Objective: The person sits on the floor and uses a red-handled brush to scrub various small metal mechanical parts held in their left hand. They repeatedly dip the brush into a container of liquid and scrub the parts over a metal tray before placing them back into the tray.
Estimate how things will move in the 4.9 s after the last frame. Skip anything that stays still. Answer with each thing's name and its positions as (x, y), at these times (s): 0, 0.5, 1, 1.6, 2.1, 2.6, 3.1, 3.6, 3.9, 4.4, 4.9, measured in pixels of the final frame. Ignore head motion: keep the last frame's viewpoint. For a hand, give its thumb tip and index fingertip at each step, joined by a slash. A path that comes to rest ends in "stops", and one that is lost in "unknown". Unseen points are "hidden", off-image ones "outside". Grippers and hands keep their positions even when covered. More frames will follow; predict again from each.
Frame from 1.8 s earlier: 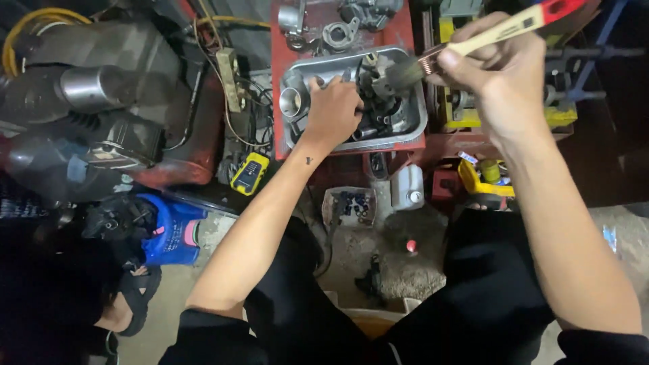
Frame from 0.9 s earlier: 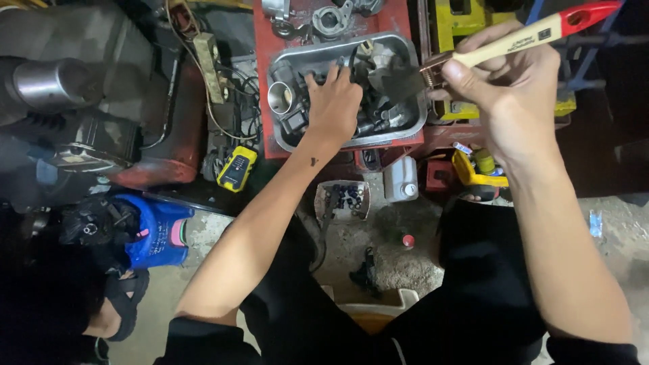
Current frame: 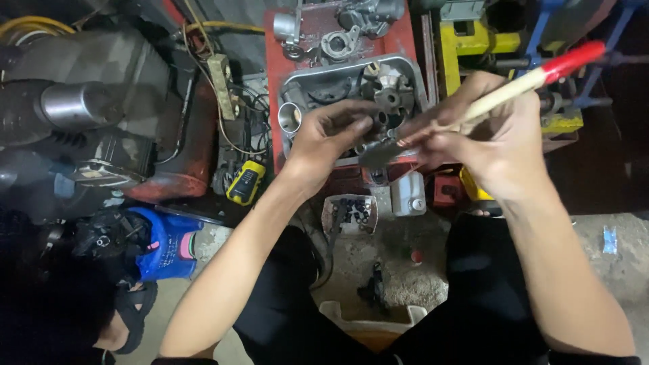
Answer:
red-tipped wooden paintbrush: (483, 104) (475, 95) (501, 72) (507, 82) (488, 87) (484, 92) (475, 103) (470, 89) (436, 97) hidden hidden
small dark metal part: (373, 120) (368, 114) (374, 103) (376, 103) (366, 106) (378, 105) (370, 115) (364, 127) (346, 114) (371, 101) (381, 101)
left hand: (367, 129)/(378, 106) (363, 122)/(370, 98) (366, 122)/(371, 95) (367, 122)/(365, 99) (371, 124)/(348, 56) (373, 125)/(351, 56) (368, 127)/(346, 65) (356, 133)/(333, 83) (353, 117)/(330, 78) (367, 107)/(351, 87) (376, 109)/(358, 86)
right hand: (429, 135)/(447, 120) (425, 118)/(438, 105) (449, 91)/(466, 75) (441, 99)/(465, 81) (433, 108)/(454, 96) (433, 113)/(456, 102) (422, 126)/(441, 115) (420, 105)/(434, 95) (407, 115)/(417, 101) (453, 81)/(461, 68) unknown

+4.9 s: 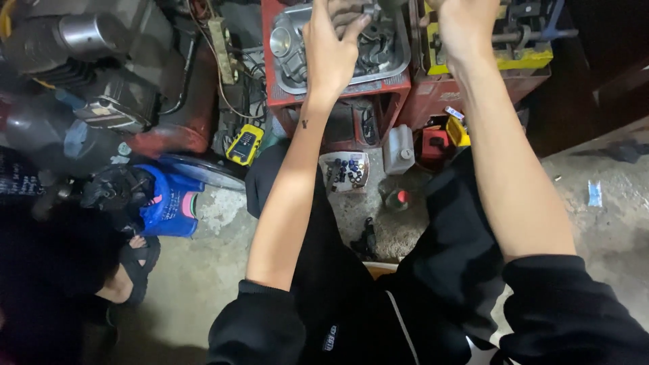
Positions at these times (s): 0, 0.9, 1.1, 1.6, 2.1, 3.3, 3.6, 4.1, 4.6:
red-tipped wooden paintbrush: hidden outside outside (448, 48) (428, 44) (496, 31) (454, 35) (445, 63) (436, 63)
small dark metal part: (369, 10) (361, 24) (357, 49) (356, 80) (359, 85) (368, 60) (367, 73) (365, 83) (352, 89)
left hand: (365, 20)/outside (360, 29)/(363, 22) (354, 50)/(364, 49) (355, 70)/(363, 76) (355, 71)/(361, 73) (365, 56)/(365, 53) (366, 77)/(365, 70) (357, 80)/(357, 71) (351, 92)/(325, 60)

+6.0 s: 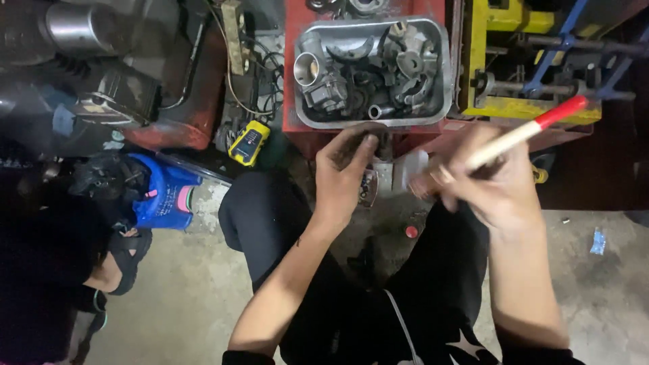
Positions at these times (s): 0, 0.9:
red-tipped wooden paintbrush: (487, 154) (459, 157)
right hand: (437, 166)/(456, 160) (422, 166)/(431, 157)

